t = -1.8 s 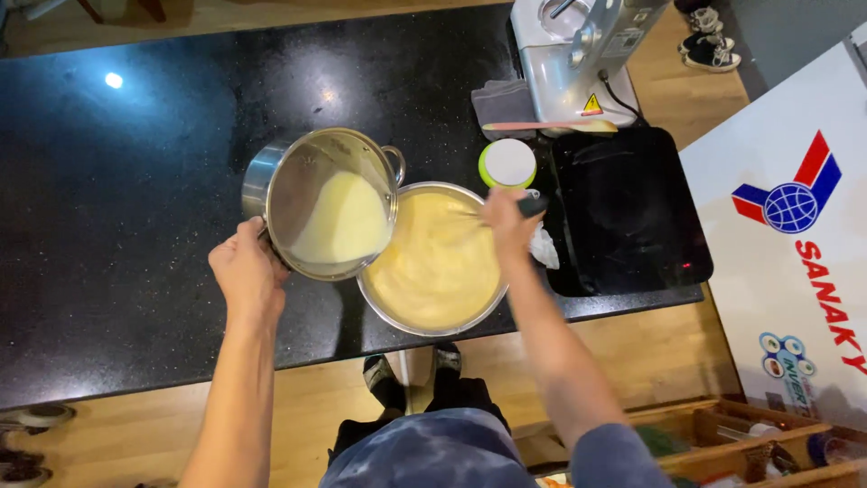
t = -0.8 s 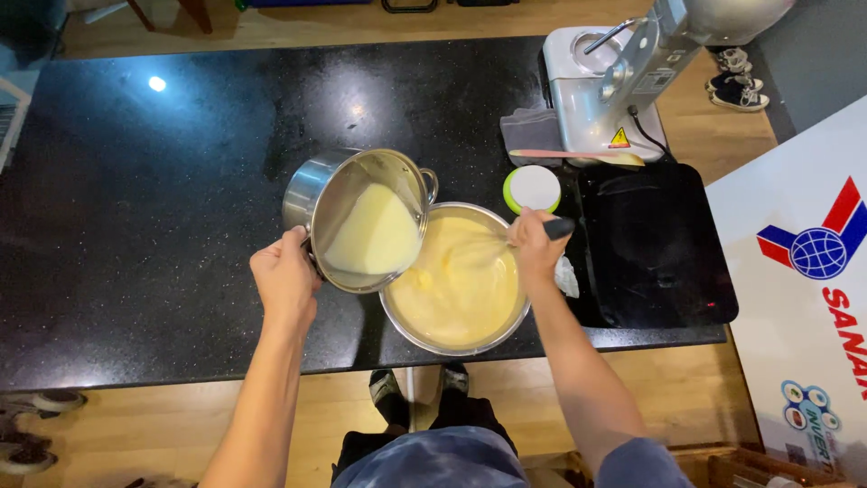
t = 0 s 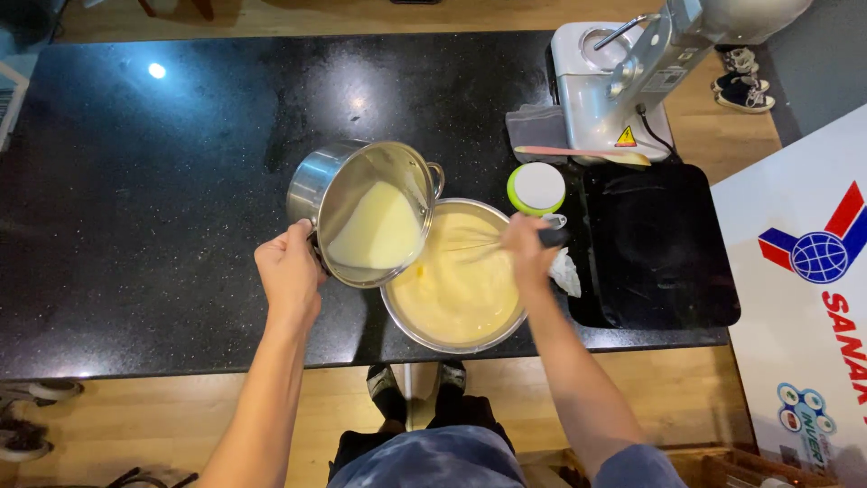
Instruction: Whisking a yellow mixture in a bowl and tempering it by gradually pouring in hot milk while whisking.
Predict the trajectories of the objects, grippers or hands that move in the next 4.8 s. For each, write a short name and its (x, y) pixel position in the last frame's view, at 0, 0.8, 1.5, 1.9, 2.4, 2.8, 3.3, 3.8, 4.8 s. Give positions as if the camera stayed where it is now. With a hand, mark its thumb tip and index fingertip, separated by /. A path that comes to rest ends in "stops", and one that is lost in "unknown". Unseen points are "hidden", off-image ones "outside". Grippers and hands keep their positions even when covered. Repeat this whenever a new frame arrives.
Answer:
stainless steel pot with two handles: (364, 211) (369, 206) (366, 207) (366, 211) (381, 212) (383, 215) stops
wire whisk with black handle: (501, 244) (515, 255) (497, 263) (493, 257) (509, 228) (487, 238) (500, 258) (478, 243) (525, 262)
left hand: (303, 221)/(314, 249) (307, 218)/(318, 253) (304, 220)/(314, 256) (306, 222)/(316, 261) (331, 234)/(333, 265) (344, 244)/(332, 282) (359, 259)/(345, 289) (375, 275)/(354, 300) (337, 226)/(349, 260)
right hand: (513, 223)/(516, 244) (510, 223)/(520, 230) (486, 233)/(503, 248) (482, 222)/(494, 236) (492, 214)/(496, 233) (492, 219)/(496, 237) (491, 222)/(503, 242) (502, 225)/(504, 232) (548, 232)/(550, 266)

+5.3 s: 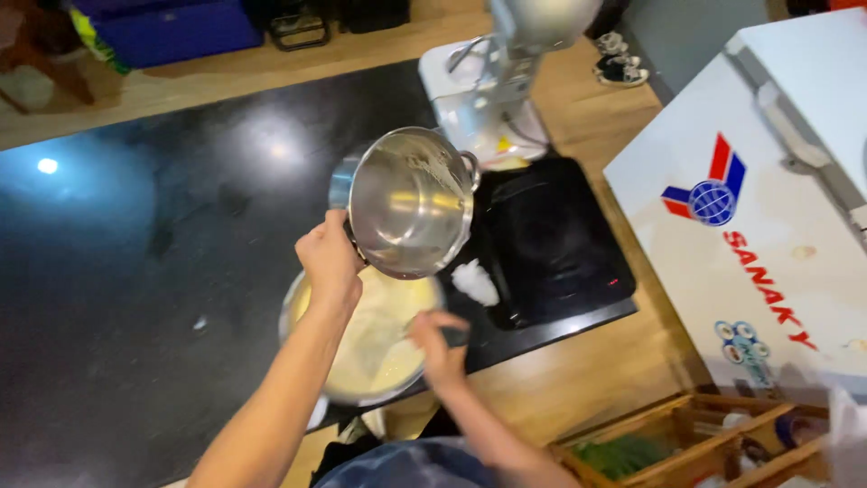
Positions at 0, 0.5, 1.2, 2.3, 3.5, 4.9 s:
stainless steel pot with two handles: (405, 202) (551, 214) (553, 202) stops
wire whisk with black handle: (410, 333) (421, 334) (383, 306) (394, 275) (394, 284) (372, 288)
left hand: (342, 211)/(356, 229) (472, 201)/(467, 212) (269, 235)/(271, 242) (263, 342)/(273, 340) (256, 335)/(268, 333) (261, 330)/(271, 329)
right hand: (423, 317)/(421, 340) (402, 329)/(410, 343) (373, 278)/(382, 289) (378, 254)/(395, 274) (381, 263)/(396, 281) (380, 260)/(395, 281)

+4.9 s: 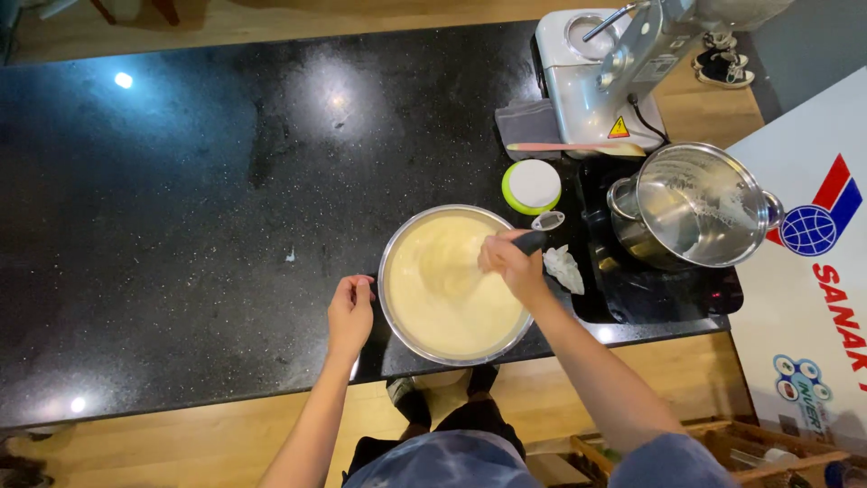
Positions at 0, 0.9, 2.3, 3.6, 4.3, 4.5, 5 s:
wire whisk with black handle: (490, 260) (524, 248) (506, 273) (498, 229) (498, 262) (504, 256) (516, 260)
crumpled white tissue: (564, 268) (564, 268) (564, 268) (561, 255) (490, 341) (439, 347) (388, 281)
left hand: (362, 281)/(368, 283) (366, 284)/(371, 284) (360, 288)/(369, 289) (580, 303)/(575, 269) (487, 369)/(498, 341) (432, 368)/(440, 348) (382, 286)/(380, 273)
right hand: (503, 234)/(515, 257) (523, 230)/(524, 246) (501, 237)/(510, 253) (487, 222)/(503, 243) (487, 232)/(515, 247) (498, 228)/(523, 247) (520, 224)/(540, 248)

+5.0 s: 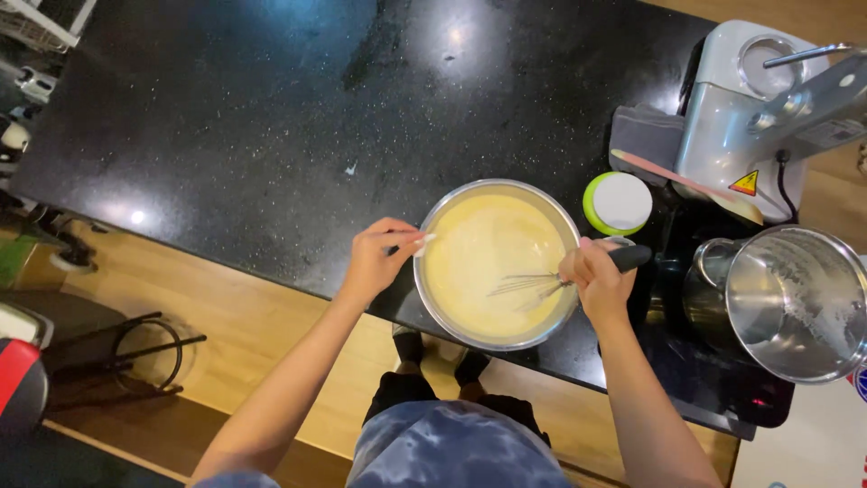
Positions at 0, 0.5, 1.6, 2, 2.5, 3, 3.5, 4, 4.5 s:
wire whisk with black handle: (564, 277) (559, 285) (573, 297) (584, 294) (567, 279) (518, 280) (589, 265) (572, 279) (567, 278)
crumpled white tissue: (424, 243) (454, 186) (368, 166) (348, 147) (389, 233) (367, 238) stops
steel mixing bowl of yellow mixture: (497, 264) (497, 264) (497, 264) (497, 264) (497, 264) (489, 281) (509, 270) (526, 275) (526, 275)
left hand: (417, 243)/(421, 231) (454, 195)/(451, 193) (362, 181)/(371, 170) (353, 159)/(357, 158) (389, 241)/(395, 227) (409, 254)/(418, 234) (442, 212)/(453, 198) (429, 207)/(437, 215) (423, 216)/(432, 223)
right hand: (586, 241)/(597, 275) (583, 254)/(587, 289) (601, 278)/(597, 312) (611, 279)/(599, 307) (580, 271)/(571, 290) (550, 263)/(550, 269) (586, 243)/(583, 263) (591, 251)/(588, 263) (597, 249)/(594, 264)

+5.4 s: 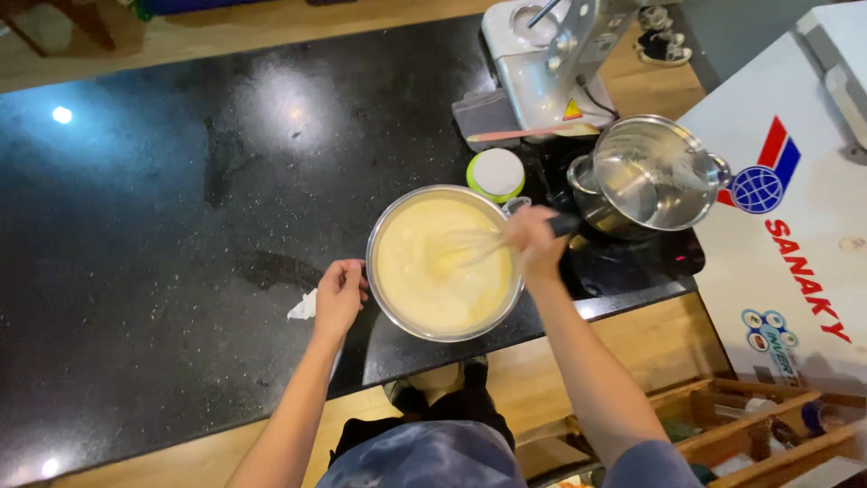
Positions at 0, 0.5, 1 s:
wire whisk with black handle: (507, 239) (567, 258) (578, 266)
left hand: (357, 266)/(366, 268) (374, 254)/(375, 256) (389, 236)/(388, 236)
right hand: (519, 213)/(526, 238) (632, 234)/(623, 267) (641, 249)/(633, 279)

